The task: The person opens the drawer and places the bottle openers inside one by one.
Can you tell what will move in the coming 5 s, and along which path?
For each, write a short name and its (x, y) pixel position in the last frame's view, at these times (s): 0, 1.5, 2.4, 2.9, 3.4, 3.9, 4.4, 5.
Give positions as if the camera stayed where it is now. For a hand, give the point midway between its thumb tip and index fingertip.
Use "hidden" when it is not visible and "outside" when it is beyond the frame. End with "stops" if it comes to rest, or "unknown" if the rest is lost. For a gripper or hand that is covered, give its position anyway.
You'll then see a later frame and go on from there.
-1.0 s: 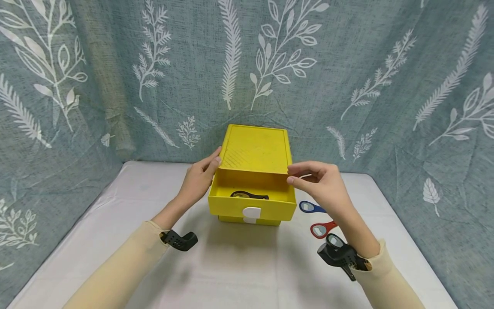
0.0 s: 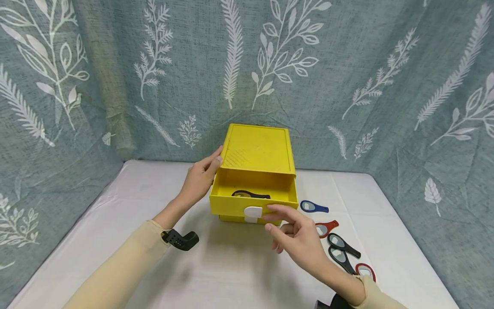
yellow drawer with white handle: (253, 195) (253, 195) (253, 192) (254, 190) (254, 187) (255, 184) (255, 180) (255, 180)
right hand: (256, 216) (250, 211) (251, 205) (250, 199) (251, 193) (251, 186) (251, 181) (251, 181)

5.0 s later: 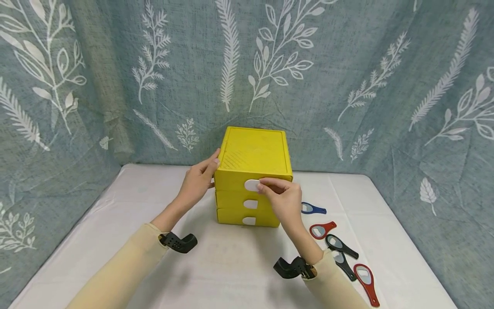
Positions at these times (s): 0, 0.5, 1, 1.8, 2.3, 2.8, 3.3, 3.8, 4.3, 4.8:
right hand: (249, 182) (252, 187) (255, 206) (248, 207) (247, 206) (246, 204) (246, 206) (245, 207) (245, 207) (244, 211)

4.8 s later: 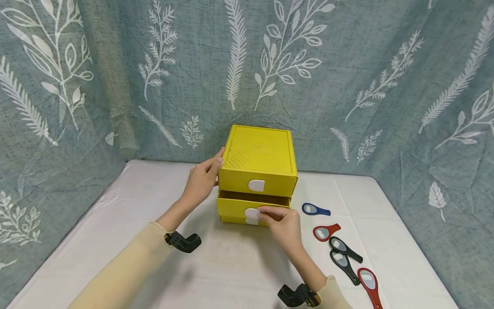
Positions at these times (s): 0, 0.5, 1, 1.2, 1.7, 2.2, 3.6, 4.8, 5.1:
yellow drawer with white handle: (252, 207) (253, 210) (253, 215) (252, 217) (252, 221) stops
right hand: (248, 211) (247, 217) (247, 228) (246, 233) (245, 240) (245, 241) (340, 228) (335, 242) (336, 244)

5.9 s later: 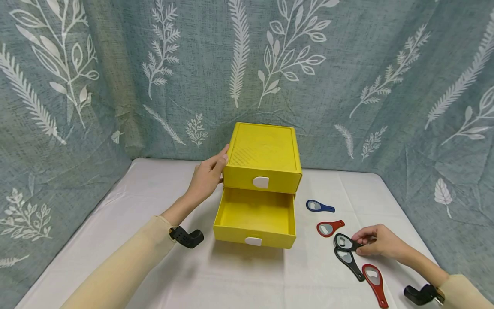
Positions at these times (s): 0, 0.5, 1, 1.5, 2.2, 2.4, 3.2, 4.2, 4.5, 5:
black bottle opener: (350, 245) (350, 243) (352, 238) (352, 231) (342, 213) (337, 211) (303, 209) (259, 207) (255, 210) (254, 220)
right hand: (341, 243) (342, 243) (344, 241) (343, 234) (333, 216) (328, 214) (297, 210) (256, 206) stops

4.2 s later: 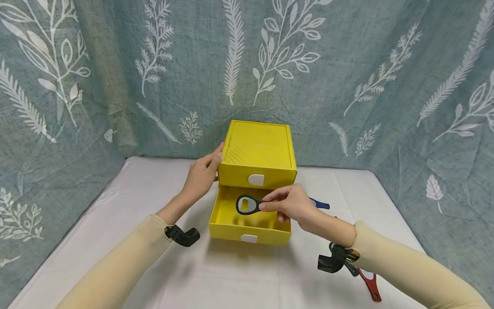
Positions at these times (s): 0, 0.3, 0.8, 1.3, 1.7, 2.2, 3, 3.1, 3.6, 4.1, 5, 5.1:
black bottle opener: (255, 205) (250, 208) (250, 218) stops
black bottle opener: (349, 266) (349, 266) (349, 266) (349, 266) (349, 266) (349, 266) (349, 266) (341, 252) (339, 250) stops
right hand: (252, 204) (247, 204) (250, 202) (283, 193) (304, 200) (320, 227) (331, 246) (331, 247) (328, 249) (325, 248) stops

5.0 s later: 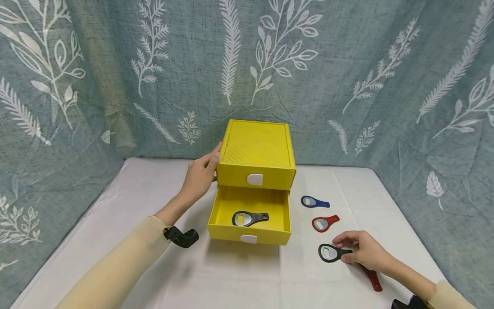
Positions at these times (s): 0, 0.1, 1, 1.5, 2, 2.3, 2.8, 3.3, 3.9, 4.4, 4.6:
black bottle opener: (336, 253) (336, 252) (333, 233) (326, 219) (304, 208) (282, 204) (261, 203) (256, 201) (256, 205) (254, 212) (252, 211)
right hand: (323, 248) (323, 249) (320, 234) (314, 220) (295, 209) (276, 204) (256, 203) (250, 200) (250, 200) (259, 199) (276, 192)

